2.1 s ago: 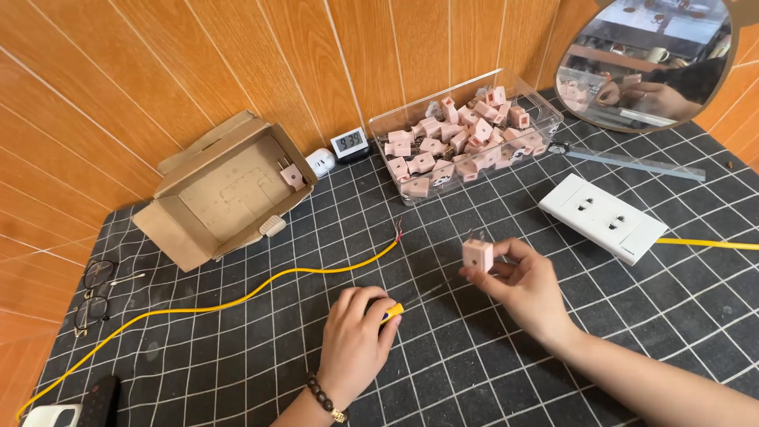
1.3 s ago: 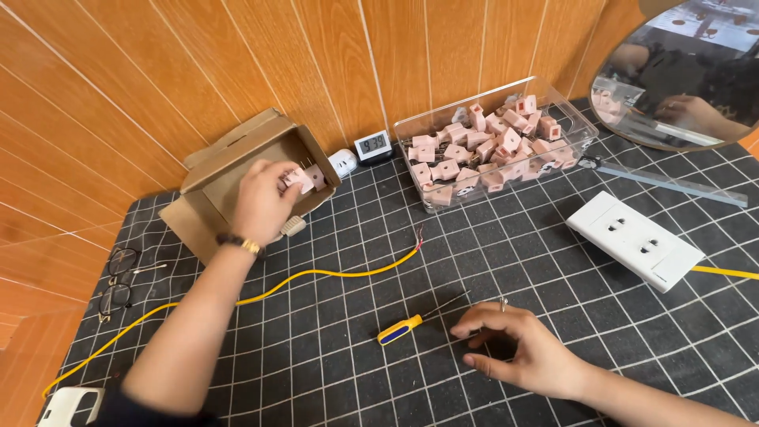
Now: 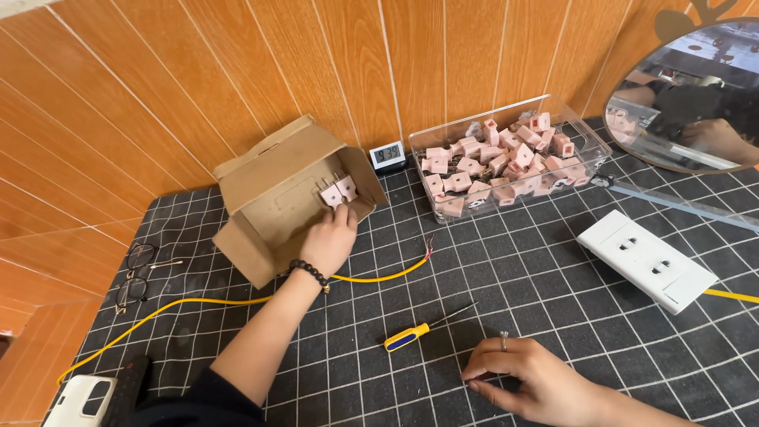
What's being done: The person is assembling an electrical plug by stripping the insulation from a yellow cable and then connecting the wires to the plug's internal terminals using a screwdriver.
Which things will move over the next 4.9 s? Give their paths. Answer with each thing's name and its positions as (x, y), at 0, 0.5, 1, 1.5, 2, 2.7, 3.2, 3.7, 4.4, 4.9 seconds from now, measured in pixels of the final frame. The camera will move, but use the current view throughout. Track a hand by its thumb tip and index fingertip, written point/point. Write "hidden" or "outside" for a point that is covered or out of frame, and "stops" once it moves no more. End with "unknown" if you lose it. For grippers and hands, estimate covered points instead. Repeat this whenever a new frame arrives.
yellow-handled screwdriver: (416, 332) (416, 332) (416, 332) (416, 332) (421, 331) (427, 329) (411, 298) (431, 325) (429, 332) (425, 328)
open cardboard box: (296, 204) (304, 192) stops
pink plug: (436, 165) (436, 165) (436, 165) hidden hidden (479, 302) (507, 285) (504, 293) (503, 299) (498, 297)
left hand: (339, 226)/(348, 211) (347, 214)/(354, 203) (411, 182)/(413, 188) (442, 153)/(442, 164) (437, 150)/(441, 162) (466, 324)/(464, 306) (426, 311)/(422, 288) (436, 338)/(438, 319) (429, 338)/(445, 326) (432, 336)/(444, 323)
right hand: (470, 389)/(462, 383) (472, 391)/(462, 387) (475, 394)/(465, 388) (480, 386)/(474, 381) (482, 372)/(476, 369) (501, 320)/(475, 302) (512, 309)/(489, 277) (523, 287)/(484, 283) (511, 304)/(485, 292) (503, 317)/(488, 284)

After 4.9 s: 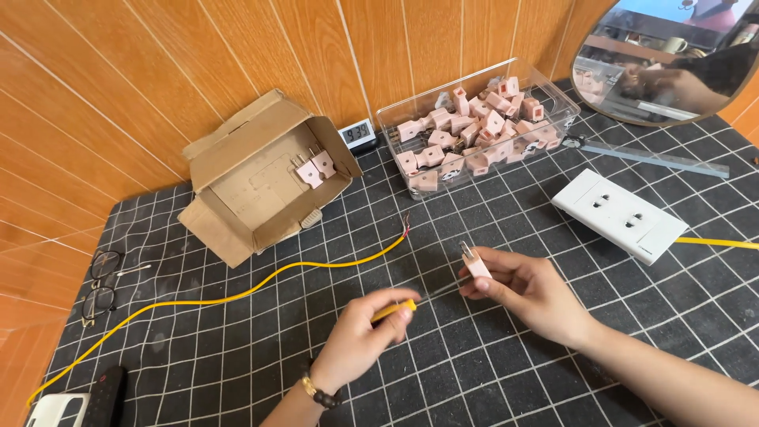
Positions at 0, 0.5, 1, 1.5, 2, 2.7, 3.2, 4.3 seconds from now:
left hand: (409, 313)/(421, 299) (389, 303)/(410, 305) (407, 315)/(408, 292) (400, 312)/(408, 291) (389, 306)/(404, 295) (395, 310)/(405, 294) (388, 304)/(404, 305) (402, 311)/(407, 297)

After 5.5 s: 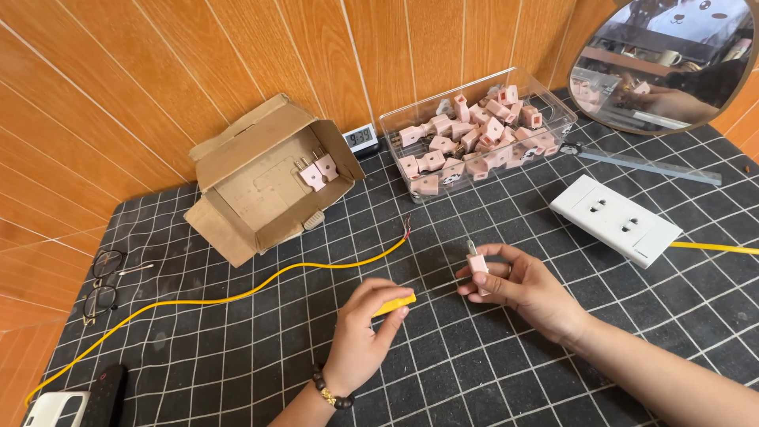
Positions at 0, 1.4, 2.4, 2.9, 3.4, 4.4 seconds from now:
pink plug: (478, 266) (465, 266) (482, 255) (502, 243) (498, 241) (491, 256)
pink plug casing half: hidden (493, 272) (507, 259) (535, 219) (524, 222) (506, 228)
metal plug prong: hidden (478, 256) (470, 283) stops
right hand: (477, 280)/(469, 258) (491, 273)/(466, 261) (496, 264)/(486, 244) (521, 225)/(515, 215) (491, 249)/(497, 219) (491, 272)/(499, 249)

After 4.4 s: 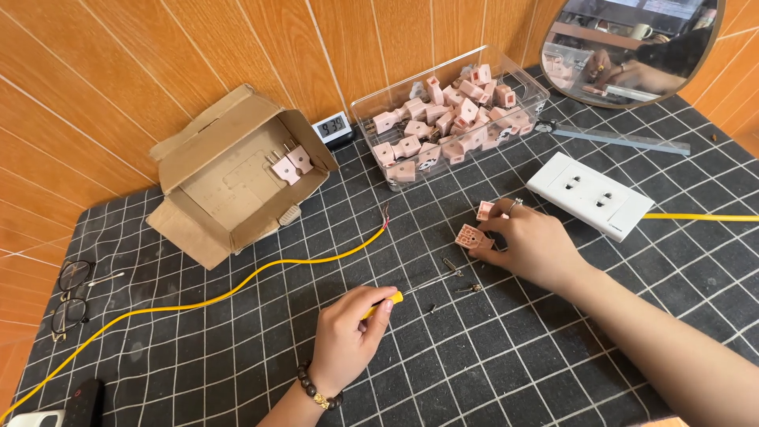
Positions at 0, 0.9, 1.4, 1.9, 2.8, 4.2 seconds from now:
pink plug: (473, 238) (490, 213) (486, 219) stops
metal plug prong: (452, 267) (452, 267) (452, 267) (458, 247) (460, 259) (458, 256)
left hand: (387, 303)/(396, 294) (388, 305)/(397, 296) (381, 300)/(390, 289) (386, 303)/(390, 291) (383, 303)/(393, 295) (376, 300)/(383, 281)
right hand: (474, 255)/(481, 231) (491, 228)/(497, 205) (449, 279)/(454, 259) (461, 259)/(457, 256) stops

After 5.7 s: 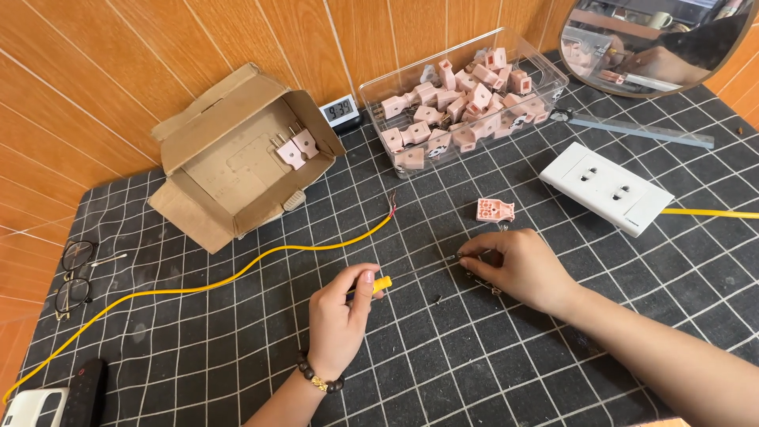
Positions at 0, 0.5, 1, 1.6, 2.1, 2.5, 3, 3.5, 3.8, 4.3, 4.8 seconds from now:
metal plug prong: (457, 257) (447, 277) (437, 300) stops
left hand: (370, 278)/(378, 271) (386, 288)/(387, 277) (430, 325)/(428, 305) (423, 313)/(421, 311) (426, 309)/(426, 301) (427, 312)/(425, 307) (426, 314)/(430, 307) stops
right hand: (463, 265)/(460, 256) (469, 283)/(461, 275) (439, 314)/(436, 301) stops

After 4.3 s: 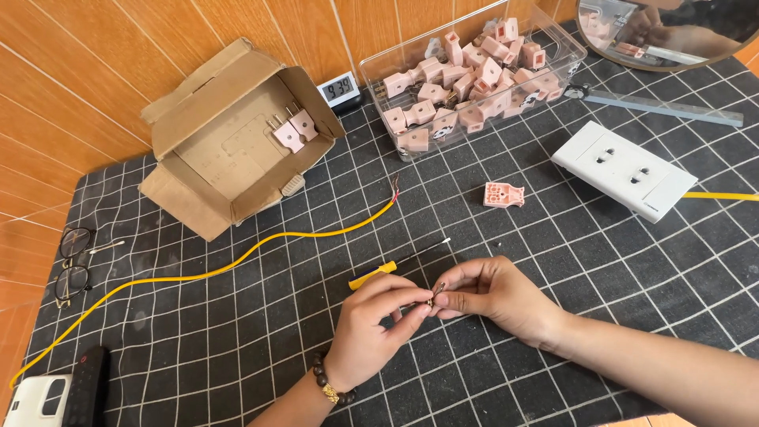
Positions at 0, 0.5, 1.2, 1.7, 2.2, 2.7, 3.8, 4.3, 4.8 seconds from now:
metal plug prong: (436, 294) (437, 293) (442, 303) (439, 299) (446, 283) (472, 230) (467, 242) stops
left hand: (426, 306)/(432, 297) (426, 305)/(432, 292) (435, 320)/(434, 314) (428, 313)/(433, 307) (413, 304)/(440, 292) (379, 267)/(389, 256) (374, 268)/(383, 290) (373, 262)/(361, 306) (385, 280)/(391, 266)
right hand: (440, 303)/(432, 295) (441, 299)/(436, 294) (442, 312)/(439, 308) (442, 306)/(437, 303) (448, 292)/(442, 286) (474, 239)/(470, 235) (469, 254)/(464, 246) stops

